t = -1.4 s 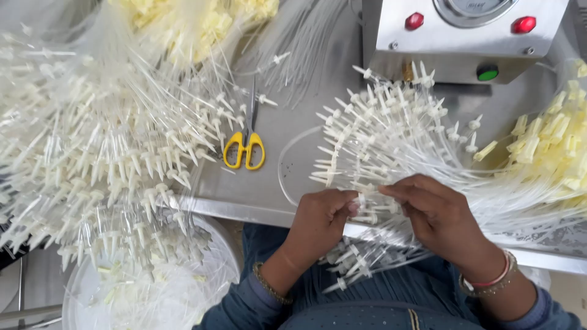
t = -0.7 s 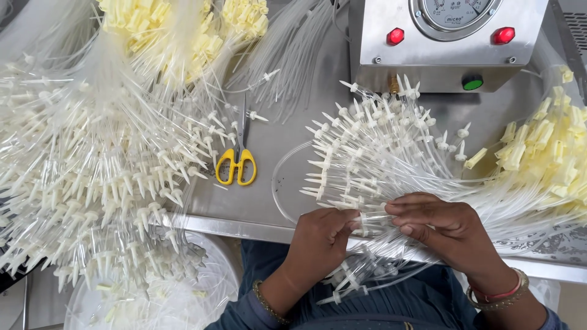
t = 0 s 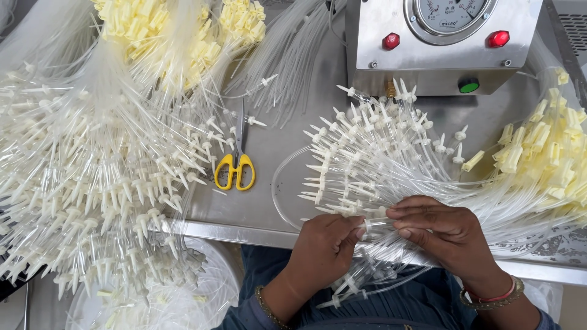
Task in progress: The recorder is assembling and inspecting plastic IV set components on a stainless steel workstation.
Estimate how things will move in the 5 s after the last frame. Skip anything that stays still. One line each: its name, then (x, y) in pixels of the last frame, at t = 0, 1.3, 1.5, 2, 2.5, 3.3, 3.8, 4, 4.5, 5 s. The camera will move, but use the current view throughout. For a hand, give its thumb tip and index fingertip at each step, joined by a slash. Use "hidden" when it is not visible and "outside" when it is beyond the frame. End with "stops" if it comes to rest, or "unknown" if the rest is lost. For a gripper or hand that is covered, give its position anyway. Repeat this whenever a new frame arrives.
clear IV tubes with white spikes: hidden hidden hidden hidden (357, 185) (356, 197) (369, 224) (370, 227) (372, 229) (370, 223)
left hand: (364, 231)/(363, 220) (363, 235)/(364, 222) (350, 223)/(350, 213) (317, 205)/(322, 191) (330, 208)/(338, 196) (331, 206)/(337, 193) (349, 228)/(353, 214) (357, 230)/(357, 218) (358, 232)/(358, 221) (351, 233)/(359, 218)
right hand: (404, 236)/(395, 225) (407, 233)/(397, 221) (426, 216)/(417, 206) (408, 240)/(401, 220) (388, 186)/(375, 177) (403, 200)/(396, 185) (397, 229)/(388, 219) (395, 232)/(386, 219) (396, 231)/(387, 220) (393, 225)/(383, 212)

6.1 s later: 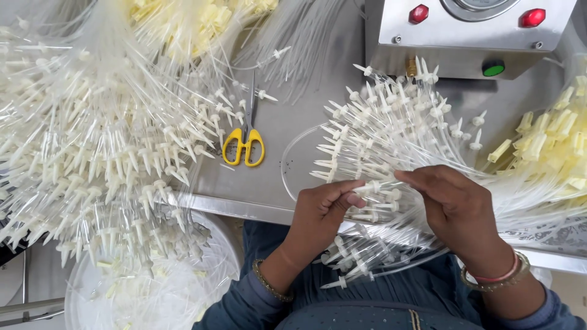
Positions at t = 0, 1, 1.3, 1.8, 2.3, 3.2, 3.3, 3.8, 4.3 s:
clear IV tubes with white spikes: (380, 184) (382, 208) (382, 209) (384, 210) (385, 211) (386, 215) (389, 200) hidden hidden
clear IV tubes with white spikes: hidden hidden hidden hidden hidden hidden hidden (387, 151) (383, 194)
left hand: (351, 197)/(362, 179) (367, 211)/(368, 201) (370, 212)/(372, 200) (372, 215)/(373, 206) (373, 215)/(374, 209) (367, 224)/(375, 215) (359, 211)/(358, 210) (353, 199)/(366, 182) (353, 205)/(368, 191)
right hand: (423, 186)/(399, 169) (406, 216)/(396, 202) (403, 216)/(395, 202) (404, 214)/(398, 203) (407, 217)/(399, 205) (410, 218)/(400, 204) (417, 209)/(408, 197) (404, 171)/(391, 158) (421, 199)/(397, 183)

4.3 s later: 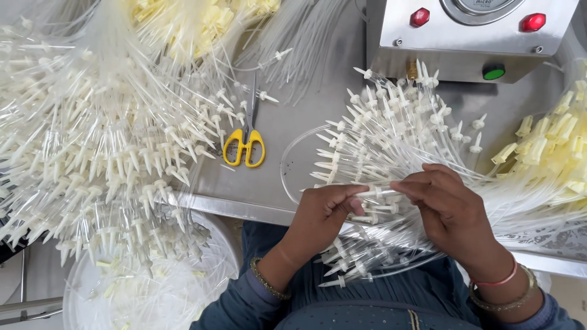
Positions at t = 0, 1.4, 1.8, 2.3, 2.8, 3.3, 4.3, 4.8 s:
clear IV tubes with white spikes: (381, 192) (391, 205) (392, 206) (393, 201) (378, 228) hidden hidden hidden
clear IV tubes with white spikes: hidden hidden hidden hidden hidden (314, 185) (371, 205) (378, 207)
left hand: (351, 202)/(366, 188) (375, 215)/(377, 202) (375, 215)/(377, 203) (371, 213)/(374, 200) (361, 234)/(377, 218) (367, 247)/(376, 237) (348, 207)/(362, 195) (359, 214)/(366, 203)
right hand: (418, 196)/(394, 180) (417, 210)/(411, 205) (417, 210)/(410, 201) (439, 199)/(430, 196) (374, 203)/(366, 189) (338, 199)/(321, 186) (401, 214)/(379, 195) (416, 197)/(401, 188)

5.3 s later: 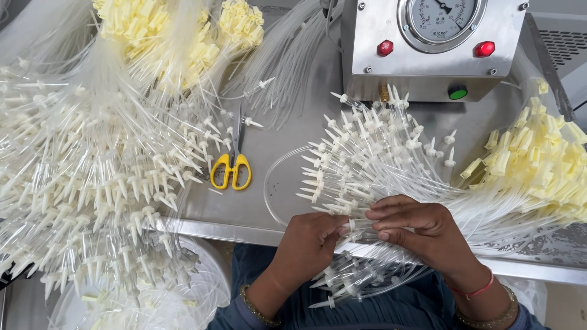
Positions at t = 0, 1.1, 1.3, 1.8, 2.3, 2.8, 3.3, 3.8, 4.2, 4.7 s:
clear IV tubes with white spikes: hidden hidden hidden hidden hidden hidden hidden hidden (349, 191) (362, 208)
bundle of IV tubes with yellow clamps: (431, 193) (431, 193) (431, 193) (431, 193) (431, 193) (433, 208) (437, 209) (436, 207) stops
left hand: (345, 232)/(349, 221) (347, 233)/(350, 223) (348, 231)/(349, 221) (325, 213)/(337, 207) (345, 215)/(346, 208) (343, 210)/(343, 204) (346, 230)/(347, 216) (346, 229)/(346, 218) (340, 219)/(347, 208) (331, 216)/(341, 202)
right hand: (383, 239)/(375, 227) (384, 238)/(377, 225) (387, 235)/(379, 224) (411, 213)/(399, 211) (363, 290)/(361, 255) (375, 276)/(365, 260) (420, 222)/(425, 208) (396, 199)/(385, 169) (361, 203)/(343, 166) (396, 210)/(381, 201)

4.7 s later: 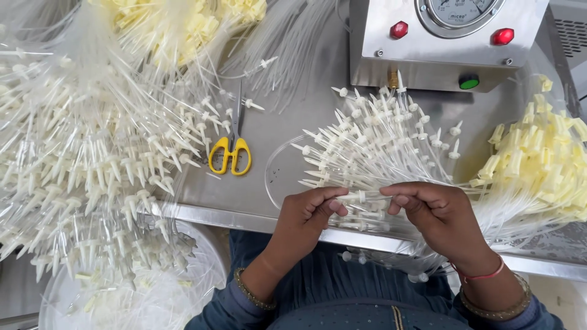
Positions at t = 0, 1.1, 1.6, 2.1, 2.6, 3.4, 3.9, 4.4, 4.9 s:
clear IV tubes with white spikes: (367, 196) (377, 223) (378, 225) (380, 226) (378, 224) hidden hidden hidden hidden
clear IV tubes with white spikes: hidden hidden hidden hidden hidden (347, 177) (360, 202) (373, 217) (379, 222)
left hand: (335, 204)/(345, 189) (363, 229)/(367, 213) (363, 230)/(364, 225) (364, 232)/(365, 226) (358, 232)/(364, 220) (324, 198)/(334, 185) (339, 208)/(345, 197) (353, 218)/(358, 205) (360, 224)/(361, 214)
right hand: (401, 199)/(386, 189) (400, 229)/(392, 220) (400, 231)/(392, 222) (400, 231)/(393, 223) (411, 228)/(407, 206) (387, 175)/(367, 164) (383, 198)/(371, 185) (389, 223)/(381, 214) (391, 226)/(385, 214)

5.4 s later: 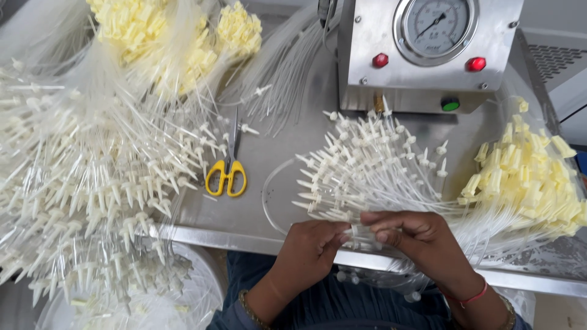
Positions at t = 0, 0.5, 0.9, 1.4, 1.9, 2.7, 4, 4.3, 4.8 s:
clear IV tubes with white spikes: (362, 234) (322, 291) stops
clear IV tubes with white spikes: hidden hidden (347, 186) (350, 220) (358, 231) (364, 233) (368, 235) (365, 239) (352, 240)
left hand: (347, 239)/(349, 226) (329, 226)/(334, 218) (329, 225)/(337, 214) (333, 229)/(339, 217) (336, 241)/(345, 225) (347, 243)/(352, 226) (349, 241)/(353, 227) (343, 248)/(351, 231) (335, 239)/(347, 225)
right hand: (383, 236)/(373, 230) (390, 274)/(366, 228) (369, 186)/(357, 173) (381, 224)/(357, 207) (394, 230)/(382, 222) (394, 238)/(387, 230) (400, 237)/(393, 227) (413, 233)/(402, 225) (337, 204)/(329, 179)

